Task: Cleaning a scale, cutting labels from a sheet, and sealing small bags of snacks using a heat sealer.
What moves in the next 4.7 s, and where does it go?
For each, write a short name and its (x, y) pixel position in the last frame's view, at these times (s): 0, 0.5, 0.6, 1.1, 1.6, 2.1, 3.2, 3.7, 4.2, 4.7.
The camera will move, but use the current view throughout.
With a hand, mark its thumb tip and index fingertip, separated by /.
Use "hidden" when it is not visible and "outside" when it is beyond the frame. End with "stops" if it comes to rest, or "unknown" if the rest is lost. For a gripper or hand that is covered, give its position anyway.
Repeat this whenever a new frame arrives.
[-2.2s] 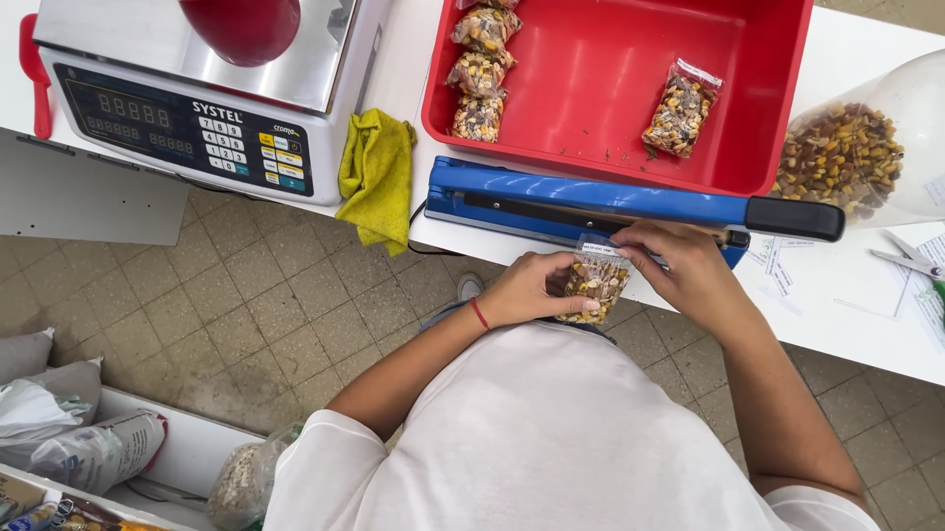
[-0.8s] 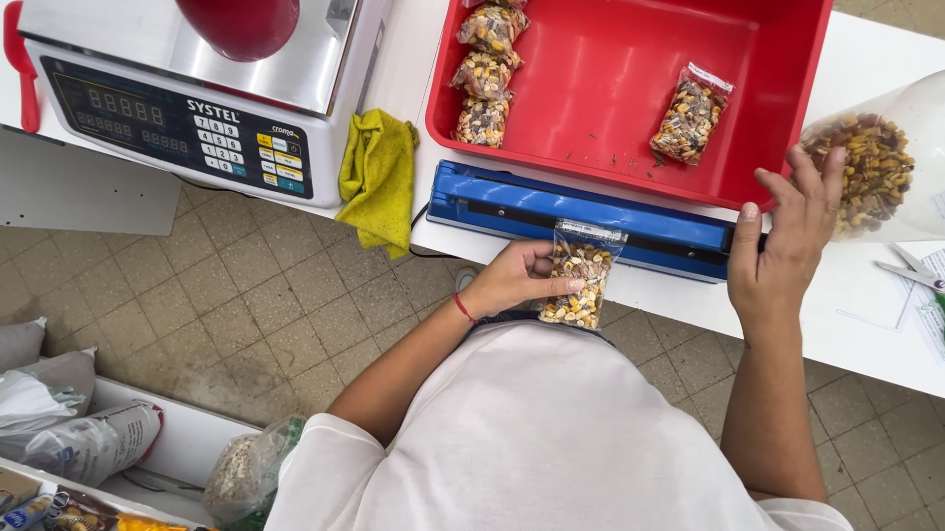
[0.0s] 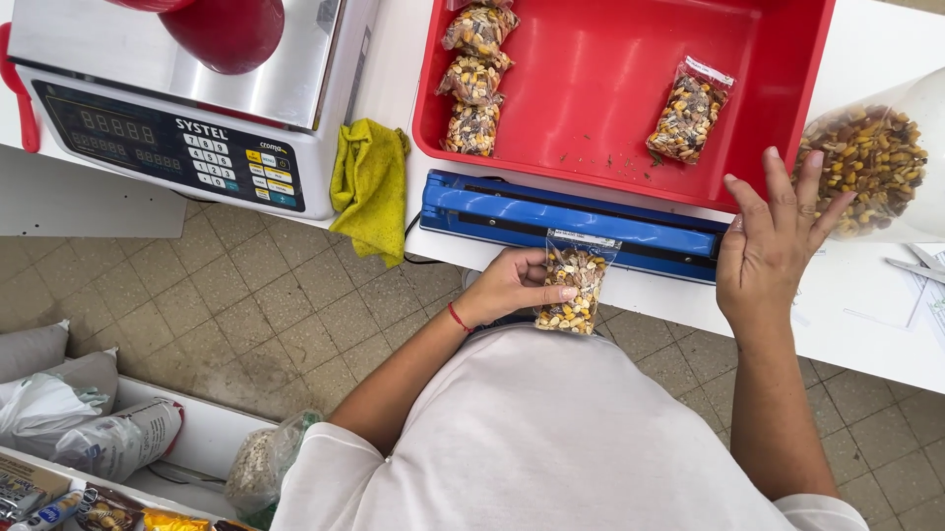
small clear bag of snack mix: (573, 285) (575, 282) (572, 282) (563, 291) (569, 284) (592, 316) (657, 108) stops
small clear bag of snack mix: outside outside outside outside outside outside outside outside (674, 296) (626, 290)
small white paper label: hidden hidden hidden hidden hidden hidden hidden (794, 306) (793, 319) (761, 330)
left hand: (570, 297)/(580, 272) (573, 293)/(579, 279) (571, 293)/(579, 276) (569, 289)/(569, 272) (573, 295)/(572, 277) (576, 352)/(598, 302) outside outside (637, 307)/(650, 306) (604, 282)/(613, 275)
right hand: (746, 223)/(723, 177) (781, 221)/(771, 176) (844, 320)/(890, 275) (565, 316)/(548, 240) (642, 349)/(664, 274) (656, 334)/(663, 321) (668, 317)/(669, 298) (818, 322)/(817, 323) (818, 339)/(809, 334) (739, 341)/(736, 341)

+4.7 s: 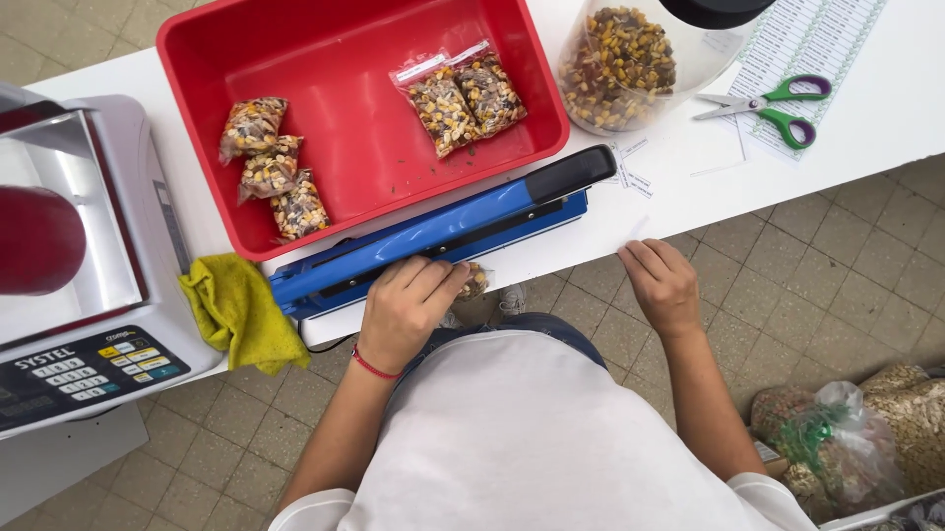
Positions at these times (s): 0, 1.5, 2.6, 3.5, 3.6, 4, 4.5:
blue heat sealer with black handle: (440, 239) (440, 239) (440, 239) (428, 251) (423, 255) (430, 245) (431, 238)
small clear bag of snack mix: (471, 280) (421, 319) (409, 319) (438, 308) (439, 309) (437, 307) (432, 300)
small white paper label: (635, 232) (448, 291) hidden (438, 249) stops
left hand: (463, 279)/(467, 269) (447, 290)/(441, 297) (454, 312)/(427, 272) (462, 313)/(463, 287) stops
right hand: (625, 251)/(622, 252) (447, 287)/(442, 293) (460, 276)/(450, 281) (637, 160)/(598, 127) (618, 152)/(582, 152) (540, 157)/(527, 138) (551, 162)/(514, 137)

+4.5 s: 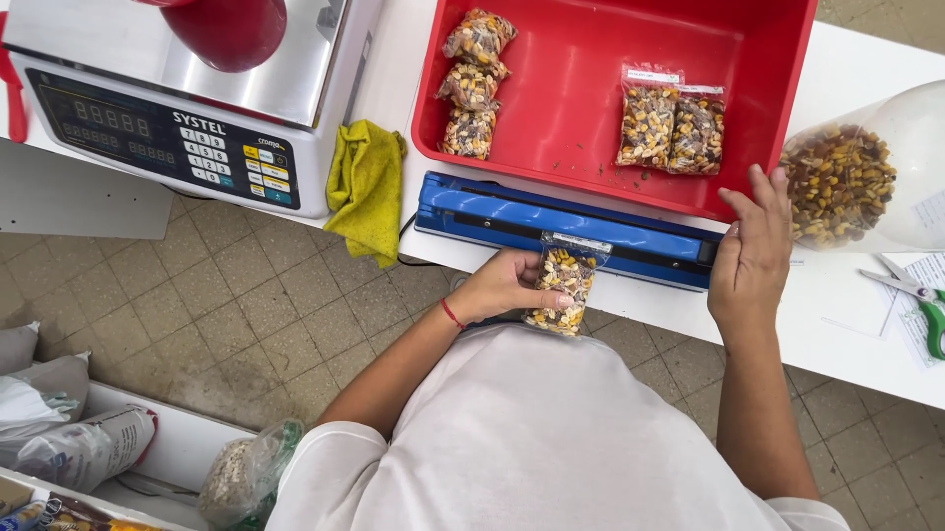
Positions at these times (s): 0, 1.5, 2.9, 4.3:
small clear bag of snack mix: (564, 285) (560, 284) (588, 315) (604, 100)
small clear bag of snack mix: (480, 35) (480, 35) (480, 35) (497, 13)
small white paper label: (579, 243) (572, 240) (605, 275) (614, 58)
left hand: (567, 305)/(575, 283) (575, 304)/(565, 287) (576, 357)/(581, 318) outside/(462, 1)
right hand: (743, 233)/(724, 191) (599, 297)/(601, 240) (670, 339)/(666, 280) (776, 337)/(781, 315)

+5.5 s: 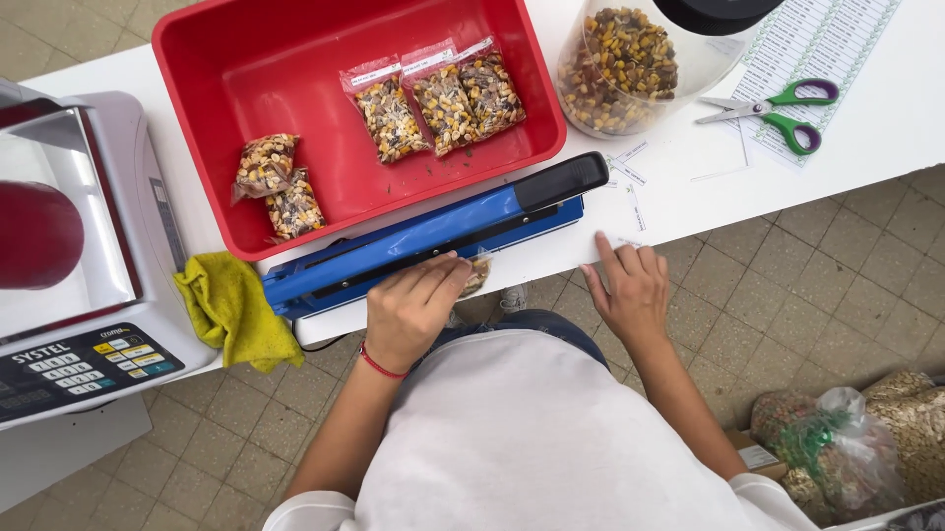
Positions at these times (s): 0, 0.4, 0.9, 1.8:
small clear bag of snack mix: (471, 274) (469, 276) (456, 282) (430, 305)
small white paper label: (629, 242) (612, 247) (626, 264) (490, 268)
left hand: (467, 270)/(471, 268) (460, 269)/(464, 267) (451, 273)/(454, 271) (432, 285)/(436, 278)
right hand: (583, 265)/(597, 240) (602, 260)/(603, 261) (611, 265)/(613, 268) (481, 278)/(484, 268)

